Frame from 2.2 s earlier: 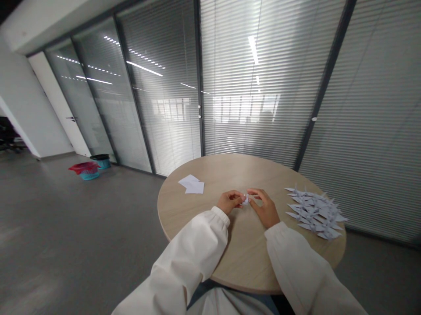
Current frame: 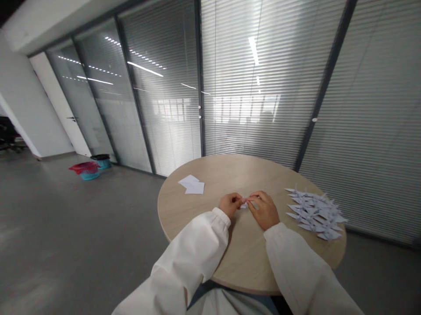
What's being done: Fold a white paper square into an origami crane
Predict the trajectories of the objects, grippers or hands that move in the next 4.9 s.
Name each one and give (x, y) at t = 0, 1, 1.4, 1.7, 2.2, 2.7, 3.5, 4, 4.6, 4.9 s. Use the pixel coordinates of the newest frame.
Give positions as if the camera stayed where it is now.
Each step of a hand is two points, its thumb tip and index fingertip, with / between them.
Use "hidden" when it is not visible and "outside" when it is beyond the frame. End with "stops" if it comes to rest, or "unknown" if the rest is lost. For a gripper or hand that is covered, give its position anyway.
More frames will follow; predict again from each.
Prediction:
left hand: (246, 200)/(243, 203) (246, 197)/(243, 202) (246, 197)/(246, 201) (246, 198)/(246, 202) (245, 199)/(245, 203) (247, 198)/(246, 204) (246, 196)/(245, 202) (249, 199)/(243, 194) (246, 197)/(246, 194) (246, 197)/(244, 201)

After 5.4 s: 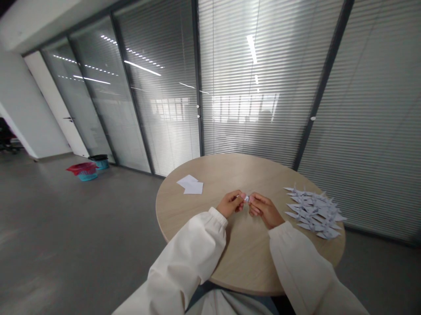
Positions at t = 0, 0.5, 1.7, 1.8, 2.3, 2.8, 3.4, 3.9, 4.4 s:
white origami paper crane: (246, 199) (249, 199) (250, 201) (251, 203) (250, 210) (248, 208) (242, 197) (244, 199) (244, 201)
left hand: (246, 195)/(244, 203) (245, 199)/(243, 204) (245, 203)/(245, 208) (245, 205)/(247, 210) (243, 213)/(243, 222) (247, 202)/(249, 200) (244, 193)/(241, 196) (246, 195)/(243, 196) (250, 202)/(245, 197)
right hand: (251, 198)/(251, 205) (253, 200)/(255, 207) (256, 202)/(256, 209) (257, 204)/(256, 211) (258, 207)/(259, 216) (251, 201)/(248, 208) (255, 193)/(253, 191) (250, 196)/(249, 196) (251, 195)/(249, 198)

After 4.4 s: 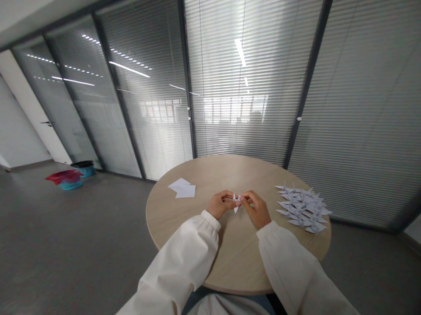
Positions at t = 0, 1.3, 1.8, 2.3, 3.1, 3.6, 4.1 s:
left hand: (241, 204)/(237, 199) (233, 198)/(231, 190) (233, 199)/(231, 190) (231, 199)/(231, 192) (229, 206)/(226, 197) unknown
right hand: (242, 198)/(241, 200) (275, 180)/(276, 180) (275, 184)/(276, 183) (266, 169)/(268, 172) (235, 209)/(237, 199) unknown

